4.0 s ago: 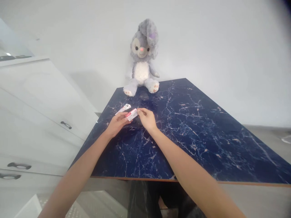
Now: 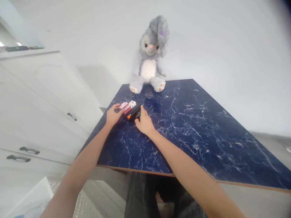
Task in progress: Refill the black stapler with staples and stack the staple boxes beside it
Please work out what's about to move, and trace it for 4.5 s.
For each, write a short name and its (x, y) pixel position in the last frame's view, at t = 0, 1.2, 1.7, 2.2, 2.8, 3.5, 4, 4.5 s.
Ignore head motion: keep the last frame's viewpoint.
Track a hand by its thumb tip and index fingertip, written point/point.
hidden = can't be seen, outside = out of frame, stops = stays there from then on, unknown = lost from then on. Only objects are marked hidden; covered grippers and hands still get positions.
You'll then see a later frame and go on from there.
black stapler: (134, 113) (134, 113) (135, 114) (135, 114) (139, 111) (139, 111) (139, 110) (136, 111)
red and white staple box: (123, 106) (124, 108) (126, 111) (129, 110) (131, 111) (131, 113) (130, 113) (123, 108)
red and white staple box: (128, 110) (128, 110) (128, 110) (132, 112) (135, 114) (134, 114) (134, 113) (129, 114)
left hand: (123, 109)/(121, 105) (123, 109)/(125, 111) (125, 112)/(125, 110) (130, 112)/(132, 107) (132, 110)/(133, 106) (135, 118)/(135, 106) (134, 117)/(132, 105) (126, 110)/(123, 107)

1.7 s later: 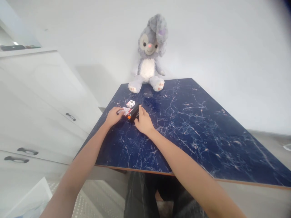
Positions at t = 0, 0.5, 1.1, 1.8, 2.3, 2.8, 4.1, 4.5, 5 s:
black stapler: (134, 113) (134, 113) (138, 110) (138, 111) (138, 110) (134, 111) (130, 106) (129, 106) (135, 109)
red and white staple box: (125, 111) (127, 109) (130, 110) (129, 113) (129, 113) (121, 108) hidden (131, 135) (131, 135)
red and white staple box: (128, 113) (131, 113) (133, 114) (133, 114) (132, 113) (128, 113) (137, 114) (135, 114) (156, 133)
left hand: (123, 111)/(124, 110) (129, 111)/(130, 106) (131, 110)/(132, 106) (133, 118)/(134, 106) (133, 117)/(131, 105) (124, 110)/(121, 106) (135, 119)/(135, 118) (131, 107)/(129, 101) (137, 112)/(138, 105)
right hand: (138, 119)/(139, 105) (133, 122)/(137, 106) (139, 119)/(140, 105) (138, 118)/(140, 106) (138, 118)/(140, 106) (135, 121)/(136, 107) (138, 117)/(138, 114) (139, 118)/(137, 115) (157, 108)/(154, 106)

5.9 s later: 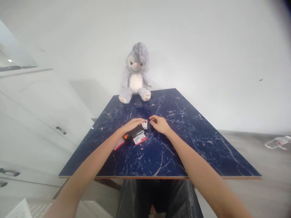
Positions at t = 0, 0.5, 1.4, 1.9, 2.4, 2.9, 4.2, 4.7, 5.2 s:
black stapler: (134, 133) (135, 133) (139, 128) (140, 128) (140, 128) (138, 128) (134, 128) stops
red and white staple box: (119, 145) (119, 145) (119, 145) (119, 145) (119, 145) (119, 145) (124, 145) (128, 151) (128, 136)
red and white staple box: hidden (129, 130) (134, 124) (135, 125) (135, 125) (134, 125) (133, 125) (133, 125) (129, 126)
left hand: (143, 120)/(146, 120) (128, 141)/(135, 130) (130, 128)/(133, 123) (131, 128)/(133, 122) (131, 128)/(133, 123) (130, 128)/(133, 125) (131, 125)/(132, 123) (131, 125)/(132, 123) (124, 118)/(127, 118)
right hand: (152, 122)/(149, 119) (146, 126)/(143, 121) (152, 126)/(149, 129) (153, 124)/(149, 128) (151, 123)/(150, 128) (150, 121)/(154, 128) (127, 151)/(121, 145) (130, 161)/(125, 146) (130, 140)/(126, 132)

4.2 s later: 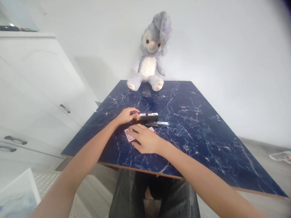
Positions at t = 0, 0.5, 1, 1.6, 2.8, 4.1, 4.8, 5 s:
red and white staple box: (130, 135) (134, 142) (136, 127) (141, 118) (134, 133) stops
red and white staple box: (152, 130) (152, 130) (152, 130) (152, 130) (148, 118) (140, 108) (142, 112) (141, 112)
left hand: (138, 114)/(140, 113) (138, 114)/(140, 113) (133, 105)/(136, 107) (140, 114)/(142, 114) (142, 117)/(147, 109) (134, 106)/(134, 104) (137, 108)/(137, 106) (137, 109)/(137, 106)
right hand: (133, 142)/(126, 135) (136, 153)/(130, 136) (139, 131)/(135, 122) (143, 124)/(143, 115) (145, 122)/(145, 109) (153, 115)/(150, 113) (148, 119)/(147, 116) (148, 119)/(146, 115)

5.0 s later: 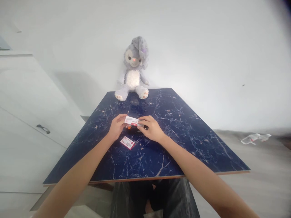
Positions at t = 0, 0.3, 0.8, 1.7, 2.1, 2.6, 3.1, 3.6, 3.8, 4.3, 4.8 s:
red and white staple box: (132, 121) (132, 121) (132, 121) (130, 122) (129, 121) (130, 118) (135, 120) (137, 123) (142, 131) (144, 150) (144, 150)
left hand: (128, 119)/(127, 117) (128, 120)/(128, 117) (127, 119)/(127, 117) (127, 122)/(128, 119) (126, 120)/(126, 118) (126, 119)/(127, 117) (129, 120)/(131, 117) (130, 123)/(132, 120) (132, 126)/(134, 124) (126, 120)/(128, 120) (128, 121)/(130, 121)
right hand: (139, 127)/(137, 124) (140, 127)/(139, 126) (141, 124)/(140, 123) (143, 124)/(143, 125) (143, 122)/(143, 123) (149, 116)/(147, 117) (147, 117)/(145, 120) (145, 121)/(142, 124) (151, 113)/(149, 114) (150, 120)/(148, 119) (152, 130)/(149, 127)

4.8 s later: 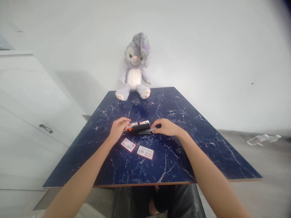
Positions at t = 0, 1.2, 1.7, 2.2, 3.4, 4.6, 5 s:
black stapler: (140, 129) (140, 129) (140, 129) (145, 132) (148, 129) (148, 126) (148, 126)
red and white staple box: (128, 145) (128, 145) (128, 145) (128, 145) (128, 145) (131, 138) (139, 130)
red and white staple box: (134, 124) (134, 124) (134, 124) (134, 124) (135, 125) (142, 133) (142, 133)
left hand: (128, 122)/(130, 122) (129, 122)/(132, 122) (132, 136)/(134, 125) (138, 139)/(139, 128) (132, 124)/(134, 123) (133, 143)/(135, 128) (140, 137)/(141, 121)
right hand: (154, 131)/(151, 129) (165, 109)/(159, 112) (170, 109)/(163, 115) (160, 111)/(151, 110) (156, 112)/(154, 119) (155, 114)/(150, 114) (154, 114)/(149, 114)

